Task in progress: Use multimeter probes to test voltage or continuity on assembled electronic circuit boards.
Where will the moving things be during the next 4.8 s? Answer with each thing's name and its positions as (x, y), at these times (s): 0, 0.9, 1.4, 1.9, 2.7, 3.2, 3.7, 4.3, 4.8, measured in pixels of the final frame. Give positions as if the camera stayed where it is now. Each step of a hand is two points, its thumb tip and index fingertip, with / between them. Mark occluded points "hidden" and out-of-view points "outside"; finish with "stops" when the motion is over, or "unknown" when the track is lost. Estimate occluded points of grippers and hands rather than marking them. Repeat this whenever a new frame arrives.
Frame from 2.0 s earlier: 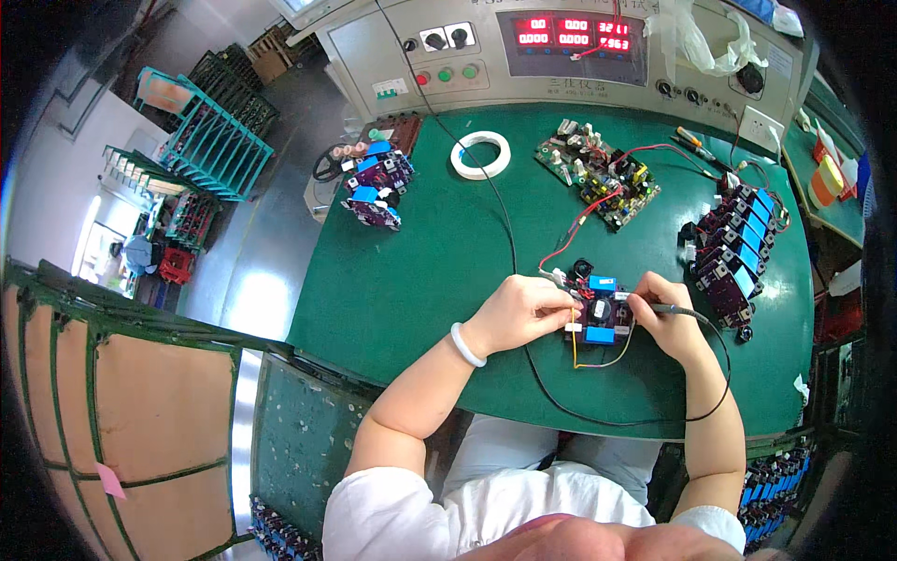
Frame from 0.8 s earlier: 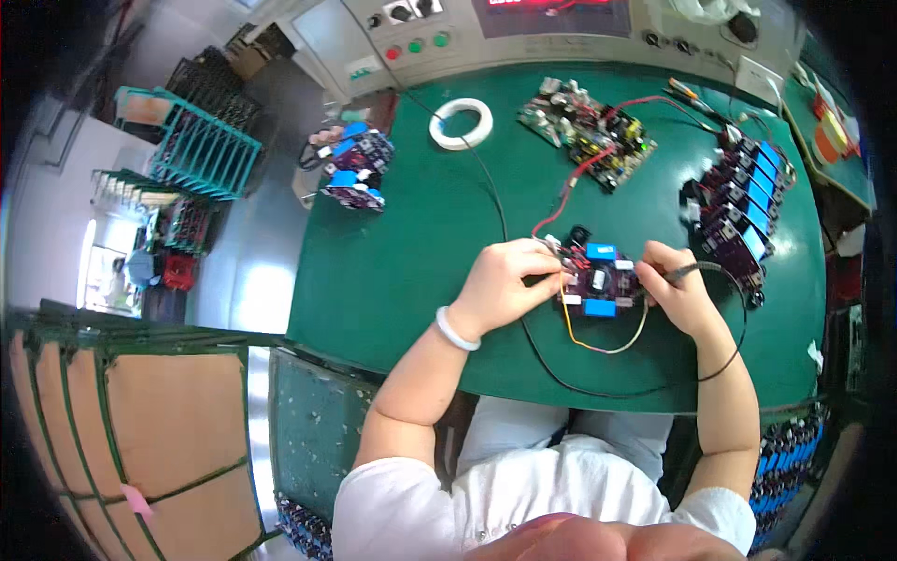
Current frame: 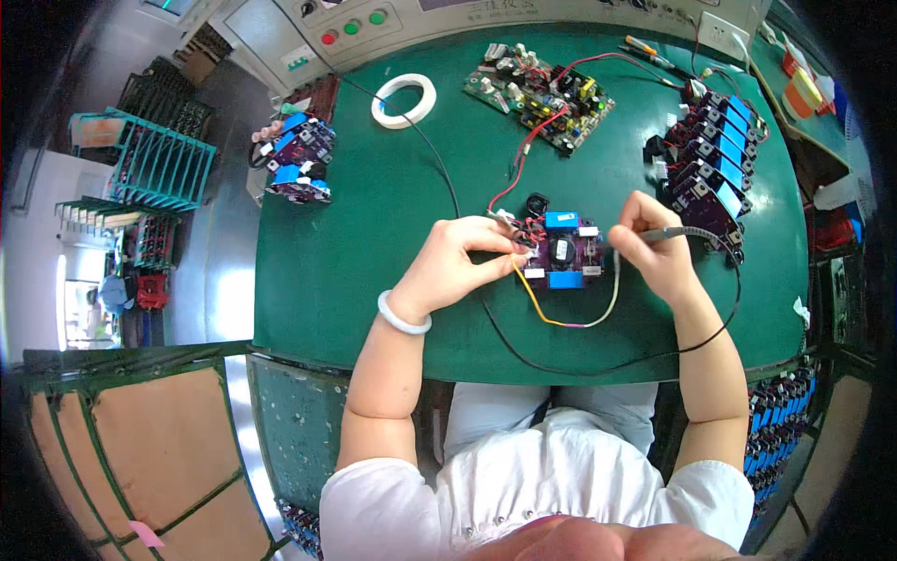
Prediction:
gray test probe with black cable: (659, 234) (588, 243) (586, 240) (587, 241) (590, 245) (592, 248) (582, 244) (585, 243) (597, 242)
yellow and gray test lead: (565, 324) (540, 329) (538, 327) (539, 326) (540, 331) (533, 331) (533, 327) (541, 326) (539, 335)
right hand: (607, 233)/(625, 241) (565, 250)/(562, 243) (561, 248)/(559, 241) (562, 249)/(560, 241) (564, 250)/(560, 243) (564, 250)/(562, 242) (557, 251)/(555, 242) (563, 248)/(561, 242) (570, 247)/(569, 243)

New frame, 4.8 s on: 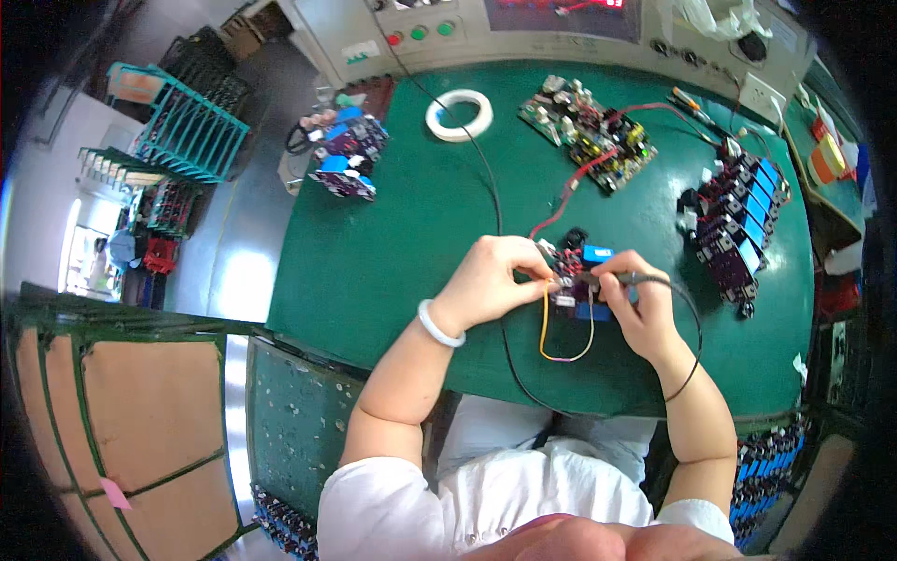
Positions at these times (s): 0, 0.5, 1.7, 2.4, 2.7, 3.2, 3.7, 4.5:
purple circuit board with blue capacitors: (586, 283) (586, 283) (586, 283) (578, 280) (589, 286) (597, 282) (698, 286) (713, 276)
gray test probe with black cable: (625, 278) (615, 277) (653, 273) (587, 268) (623, 293) (614, 316) (720, 310) (718, 304)
yellow and gray test lead: (559, 359) (555, 363) (595, 408) (605, 399) (602, 408) (593, 425) (650, 405) (660, 367)
left hand: (553, 291)/(544, 282) (554, 291)/(548, 279) (546, 290)/(550, 281) (541, 233)/(565, 226) (527, 227)/(554, 220) (542, 265)/(582, 269) (572, 285)/(602, 257) (566, 279)/(583, 268)
right hand: (600, 280)/(599, 276) (591, 286)/(597, 287) (627, 273)/(615, 273) (600, 266)/(566, 228) (606, 294)/(612, 246) (604, 320)/(615, 296) (703, 308)/(720, 291) (714, 299)/(729, 260)

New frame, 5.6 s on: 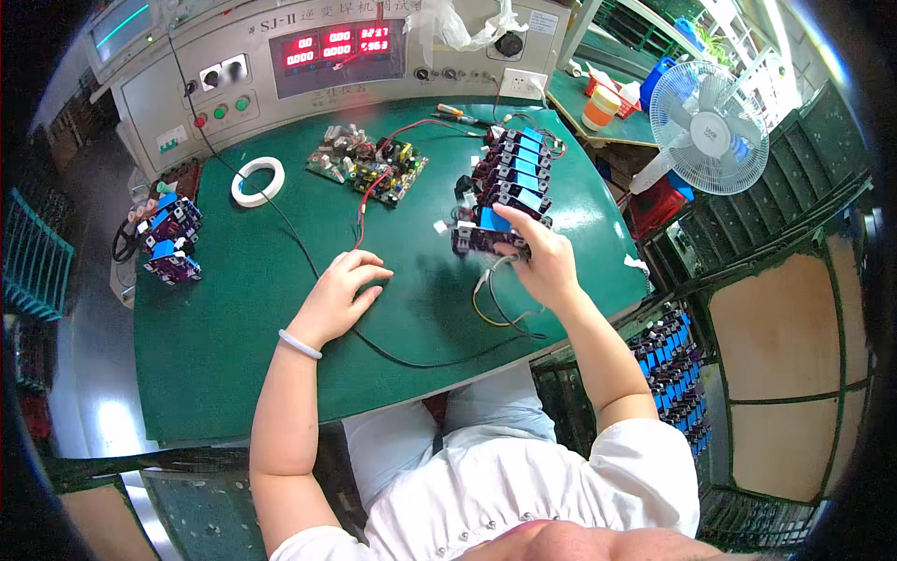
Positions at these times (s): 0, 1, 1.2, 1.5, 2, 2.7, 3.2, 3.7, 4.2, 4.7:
purple circuit board with blue capacitors: (491, 231) (507, 228) (503, 224) (504, 224) (500, 233) (497, 228) (498, 229) (503, 215) (513, 223) (513, 223)
gray test probe with black cable: (510, 258) (521, 247) (511, 241) (507, 239) (508, 233) (504, 227) (504, 227) (503, 226) (464, 285) (484, 273)
yellow and gray test lead: (496, 323) (510, 313) (507, 311) (500, 312) (509, 307) (509, 312) (511, 317) (506, 312) (496, 311) (482, 309)
right hand: (504, 247)/(499, 209) (521, 249)/(529, 213) (513, 245)/(524, 210) (502, 240)/(523, 196) (509, 241)/(516, 204) (500, 236)/(502, 200) (507, 240)/(511, 205) (502, 230)/(508, 194) (451, 304)/(440, 282) (634, 234)/(638, 215)

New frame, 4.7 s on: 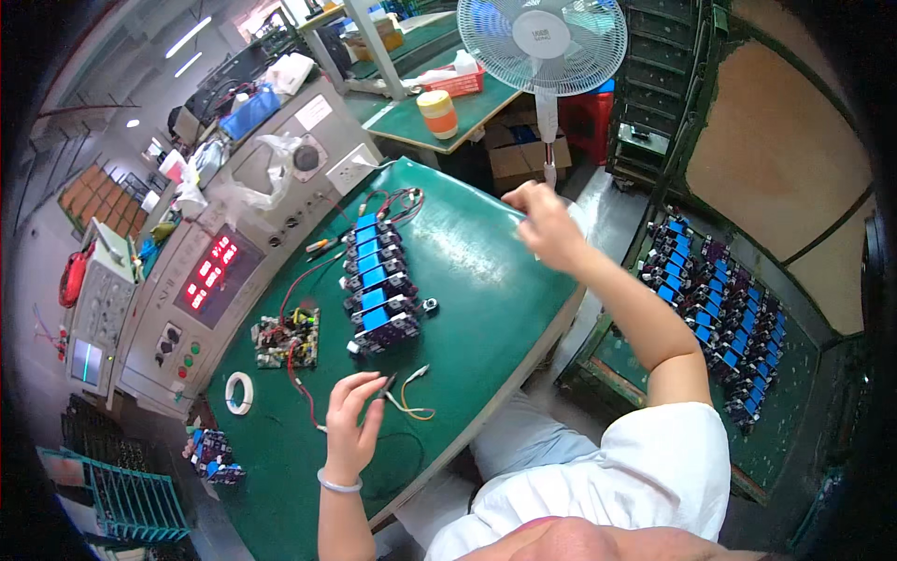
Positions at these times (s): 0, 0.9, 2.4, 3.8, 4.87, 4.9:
white pedestal fan: (541, 32) (540, 44) (567, 22) (548, 42) stops
left hand: (382, 403)/(383, 384) (540, 375)/(540, 318) (537, 377)/(548, 357) (544, 358)/(550, 297) (515, 445)/(524, 430) (509, 445)/(519, 431)
right hand: (526, 224)/(516, 203) (547, 159)/(554, 145) (544, 109)/(555, 89) (598, 242)/(603, 251) (535, 372)/(527, 368) (532, 371)/(525, 367)

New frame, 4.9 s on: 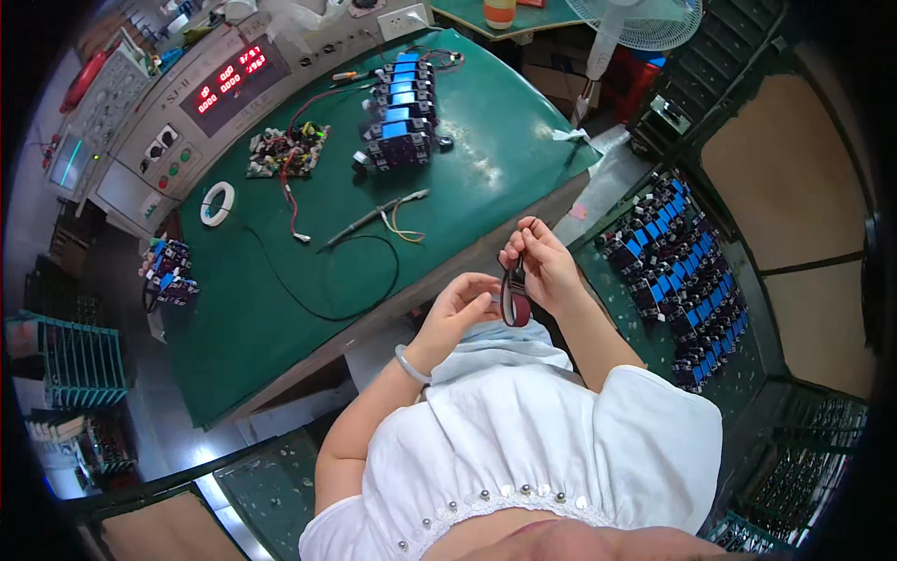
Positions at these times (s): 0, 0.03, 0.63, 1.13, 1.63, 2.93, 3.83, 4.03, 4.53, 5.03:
purple circuit board with blue capacitors: (175, 286) (175, 286) (175, 286) (175, 286) (175, 286) (175, 286) (180, 308) (237, 279) (359, 259) (358, 257)
gray test probe with black cable: (362, 223) (362, 223) (362, 223) (362, 223) (362, 223) (356, 230) (467, 230) (457, 244) (547, 229) (438, 238)
yellow and gray test lead: (406, 236) (406, 236) (406, 236) (406, 236) (406, 236) (412, 243) (405, 302) (411, 303) (462, 288) (422, 300)
maroon anti-static wrist strap: (514, 302) (509, 302) (458, 272) (469, 281) (502, 283) hidden hidden hidden hidden hidden
left hand: (487, 298)/(498, 288) (482, 295)/(494, 286) (441, 292)/(466, 259) (445, 310)/(486, 284) (466, 292)/(490, 295) (341, 316)/(349, 306) (195, 300)/(168, 313) (262, 293)/(219, 284) (406, 288)/(343, 260) (370, 284)/(346, 271)
right hand: (525, 231)/(518, 226) (523, 229)/(517, 225) (506, 267)/(500, 287) (475, 304)/(453, 310) (415, 387)/(385, 403) (377, 226)/(370, 216) (457, 243)/(456, 224) (446, 251)/(437, 235) (560, 236)/(545, 220) (402, 244)/(405, 241)

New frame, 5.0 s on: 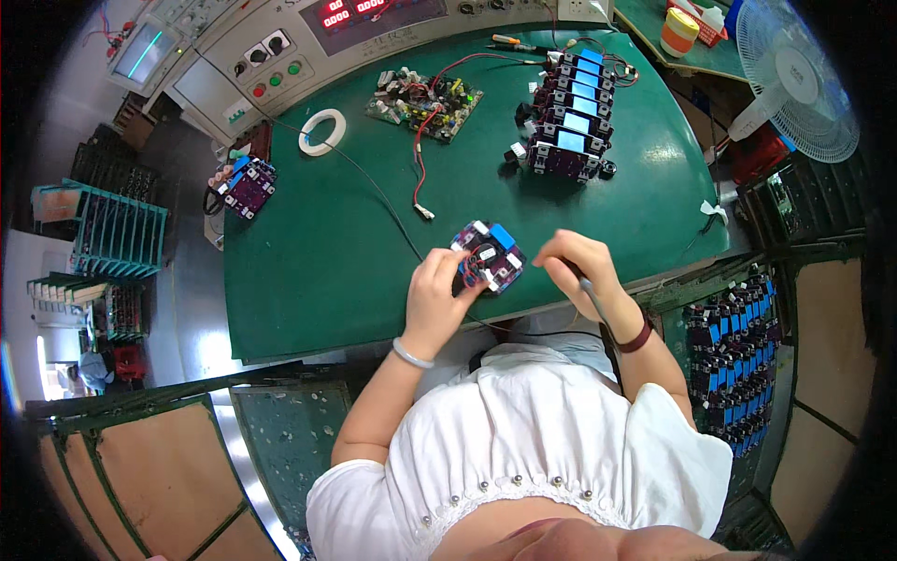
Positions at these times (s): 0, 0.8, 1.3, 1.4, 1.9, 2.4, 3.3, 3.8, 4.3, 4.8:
purple circuit board with blue capacitors: (488, 257) (454, 224) (458, 225) (459, 223) (463, 225) (467, 226) (475, 225) (465, 229) stops
gray test probe with black cable: (580, 278) (505, 232) (497, 224) (501, 213) (509, 197) (513, 194) (506, 192) (614, 316) (673, 272) (496, 217)
yellow and gray test lead: (540, 330) (567, 283) (556, 280) (557, 280) (557, 278) (557, 278) (557, 274) (551, 293) (544, 316) (452, 285)
left hand: (485, 283)/(464, 260) (431, 216)/(437, 205) (441, 207)/(445, 198) (444, 207)/(445, 198) (449, 204)/(447, 198) (451, 206)/(449, 197) (451, 203)/(457, 196) (568, 323)/(572, 308) (487, 346)/(498, 336) (404, 244)/(405, 234)
right hand: (544, 269)/(546, 264) (489, 221)/(479, 202) (472, 215)/(470, 203) (475, 208)/(473, 196) (472, 204)/(476, 195) (478, 203)/(477, 198) (475, 203)/(482, 189) (588, 299)/(577, 272) (703, 241)/(656, 241) (497, 193)/(464, 175)

